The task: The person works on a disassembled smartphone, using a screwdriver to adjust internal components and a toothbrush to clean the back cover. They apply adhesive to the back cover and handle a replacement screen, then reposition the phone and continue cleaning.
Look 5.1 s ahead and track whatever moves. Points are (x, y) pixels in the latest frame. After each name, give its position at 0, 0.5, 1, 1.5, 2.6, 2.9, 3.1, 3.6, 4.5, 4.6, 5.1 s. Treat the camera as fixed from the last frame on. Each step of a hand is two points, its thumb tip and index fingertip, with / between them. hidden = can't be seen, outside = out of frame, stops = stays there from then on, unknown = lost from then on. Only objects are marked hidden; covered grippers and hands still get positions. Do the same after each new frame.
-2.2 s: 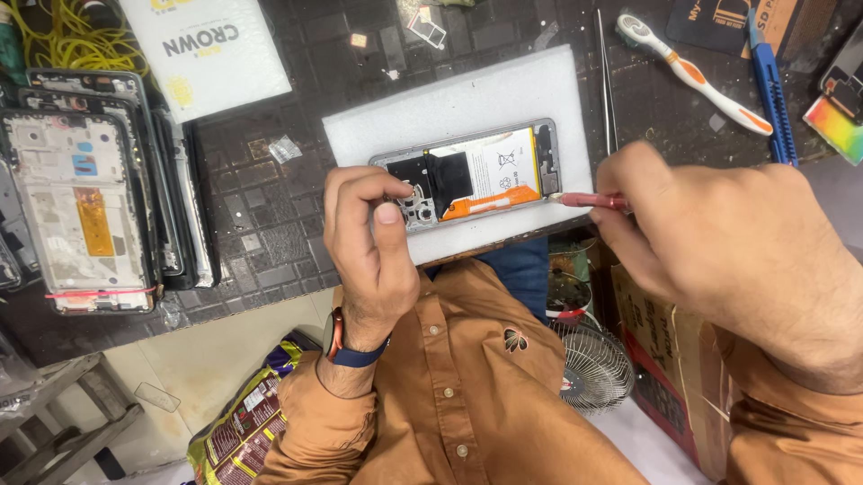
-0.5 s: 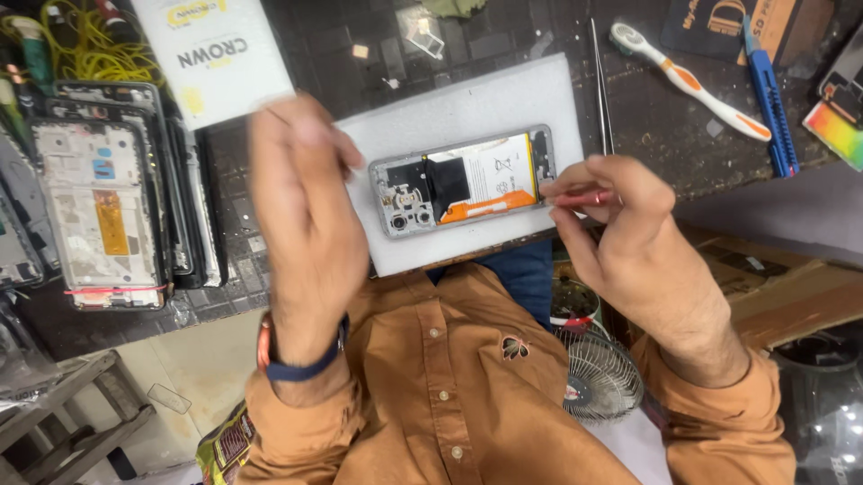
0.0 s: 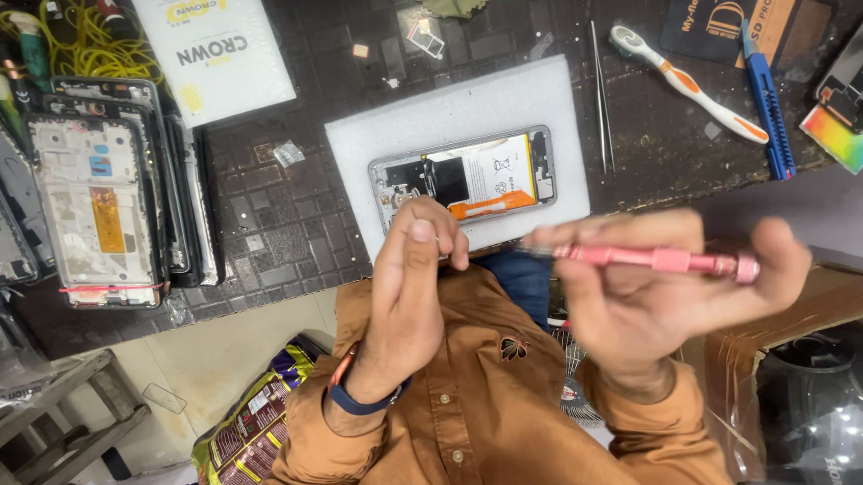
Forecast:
pink precision screwdriver: (645, 257) (595, 280) (590, 288) (579, 288) (627, 214) (601, 218) (593, 209) (602, 217) stops
left hand: (415, 222)/(450, 247) (465, 237)/(478, 261) (468, 238)/(475, 257) (456, 241)/(473, 258) (371, 181)/(366, 170) (377, 179)/(368, 168) (379, 178)/(369, 168) (357, 180)/(369, 167) (357, 190)/(378, 168) stops
right hand: (573, 246)/(758, 225) (531, 267)/(687, 271) (524, 266)/(667, 287) (513, 274)/(689, 289) (581, 204)/(679, 186) (561, 211)/(635, 198) (594, 207)/(618, 186) (602, 230)/(628, 199) (611, 242)/(666, 228) (604, 233)/(666, 220) (587, 228)/(622, 202)

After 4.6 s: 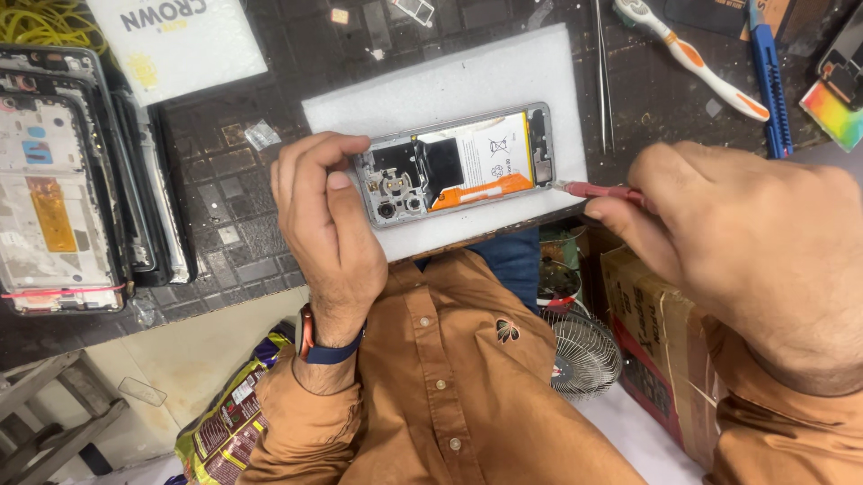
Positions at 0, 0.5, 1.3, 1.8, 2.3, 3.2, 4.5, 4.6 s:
pink precision screwdriver: (607, 193) (603, 198) (610, 193) (610, 181) (591, 15) outside (628, 143) (629, 145)
left hand: (336, 177)/(358, 149) (342, 174)/(359, 153) (341, 174)/(357, 153) (354, 179)/(356, 148) (350, 184)/(355, 142) (354, 188)/(357, 138) (359, 173)/(359, 147) (360, 172)/(357, 146)
right hand: (607, 216)/(673, 201) (590, 211)/(628, 183) (605, 213)/(654, 179) (585, 193)/(634, 158) (555, 12)/outside outside (598, 140)/(681, 99) (599, 142)/(682, 104)

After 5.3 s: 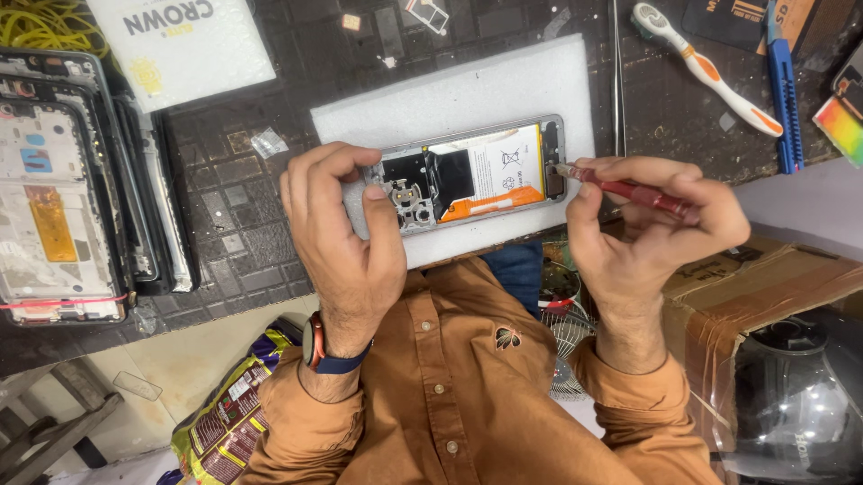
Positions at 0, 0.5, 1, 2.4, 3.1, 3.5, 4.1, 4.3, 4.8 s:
pink precision screwdriver: (634, 193) (573, 161) (606, 149) (704, 95) (666, 60) (637, 74) stops
left hand: (369, 187)/(368, 158) (367, 188)/(366, 156) (363, 186)/(362, 154) (357, 199)/(356, 152) (395, 191)/(400, 116) (428, 188)/(450, 135) (362, 209)/(353, 135) stops
right hand: (585, 169)/(671, 173) (575, 161)/(593, 143) (600, 162)/(668, 153) (710, 99)/(750, 102) (587, 118)/(613, 87) (508, 166)/(513, 126) (474, 238)/(497, 115) (482, 230)/(481, 111) (484, 229)/(475, 123)

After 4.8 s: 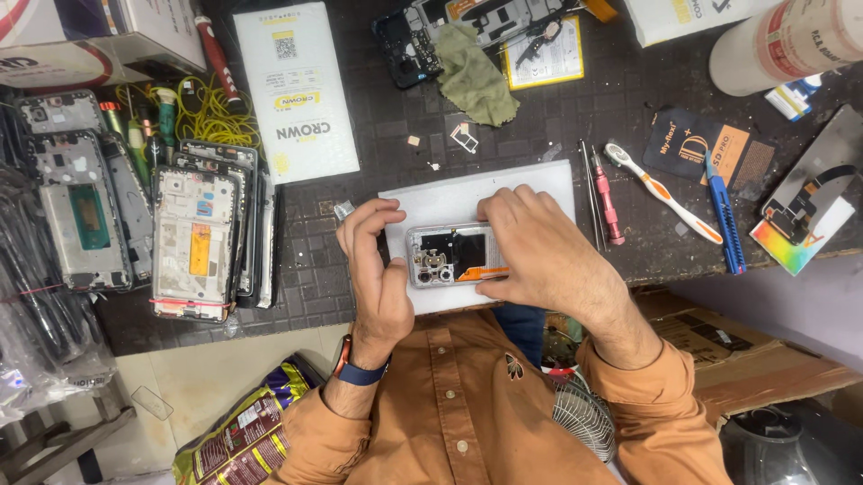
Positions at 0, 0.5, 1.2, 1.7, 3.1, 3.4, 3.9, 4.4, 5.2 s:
opened smartphone with white battery: (483, 252) (509, 226) (555, 284) (565, 302) (500, 247) (494, 247) stops
SIM card tray: (464, 137) (464, 137) (464, 137) (464, 137) (464, 137) (464, 137) (464, 137) (464, 137) (450, 174)
left hand: (397, 266)/(399, 217) (392, 262)/(381, 214) (393, 267)/(380, 216) (392, 262)/(380, 215) (390, 262)/(379, 215) (390, 263)/(379, 216) (405, 266)/(398, 211) (406, 270)/(400, 221) (427, 258)/(411, 214)
right hand: (485, 291)/(484, 215) (513, 291)/(497, 204) (624, 299)/(488, 278) (634, 310)/(487, 304) (490, 285)/(498, 208) (492, 283)/(478, 211) (489, 289)/(474, 214) (484, 273)/(479, 197) (452, 179)/(457, 162)

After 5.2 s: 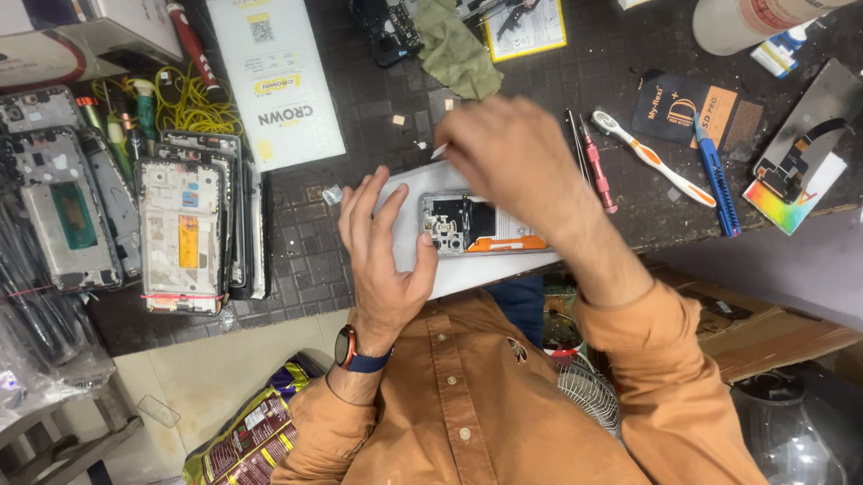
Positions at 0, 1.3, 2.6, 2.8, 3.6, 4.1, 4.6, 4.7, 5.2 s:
SIM card tray: (440, 150) (406, 224) (471, 259) (472, 259) (474, 258) (474, 261) (465, 259) (462, 259) (438, 255)
red and gold SIM card: (449, 104) hidden (487, 255) (487, 257) (483, 253) (483, 254) (474, 255) (470, 255) (448, 250)
left hand: (422, 234)/(403, 190) (398, 224)/(391, 217) (459, 274)/(454, 266) (460, 274)/(453, 266) (466, 277)/(463, 265) (456, 270)/(459, 256) (447, 268)/(449, 260) (443, 269)/(446, 261) (422, 264)/(425, 259)
right hand: (441, 152)/(445, 134) (474, 116)/(481, 110) (496, 254)/(496, 254) (496, 254)/(498, 256) (490, 253)/(494, 252) (489, 252)/(493, 246) (498, 236)/(495, 230) (501, 225)/(499, 216) (388, 116)/(390, 99)

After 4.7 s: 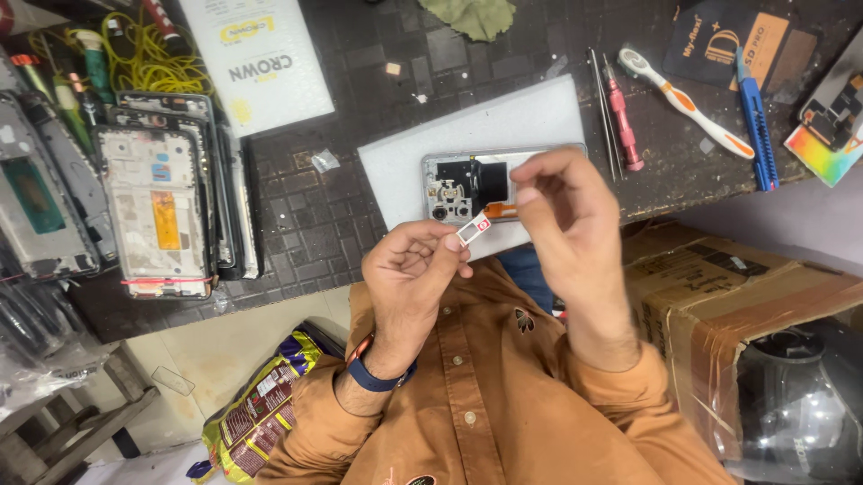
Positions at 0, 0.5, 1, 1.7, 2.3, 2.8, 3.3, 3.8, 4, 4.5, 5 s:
SIM card tray: (473, 229) (447, 226) (446, 221) (456, 217) (470, 224) (477, 227) (478, 229) (478, 228) (478, 229) (468, 231) (442, 231)
red and gold SIM card: (481, 224) (456, 219) (455, 215) (464, 212) (478, 217) (486, 222) (486, 224) (487, 222) (487, 223) (477, 226) (451, 225)
red and gold SIM card: (392, 67) (392, 67) (439, 140) (500, 237) (470, 237) (470, 236) (470, 235) (472, 231) (471, 232) (460, 235) (434, 234)
left hand: (453, 241)/(455, 232) (429, 236)/(432, 230) (428, 231)/(429, 225) (437, 227)/(438, 221) (452, 234)/(454, 226) (459, 239)/(459, 229) (460, 240)/(460, 230) (461, 239)/(458, 230) (460, 238)/(460, 230) (450, 242)/(450, 233) (422, 242)/(424, 237)
right hand: (520, 191)/(518, 180) (384, 64)/(385, 42) (384, 70)/(389, 56) (506, 242)/(502, 229) (477, 239)/(478, 214) (479, 235)/(478, 222) (478, 232)/(476, 220) (491, 223)/(479, 215) (497, 222)/(480, 217) (525, 216)/(524, 192) (507, 236)/(518, 136)

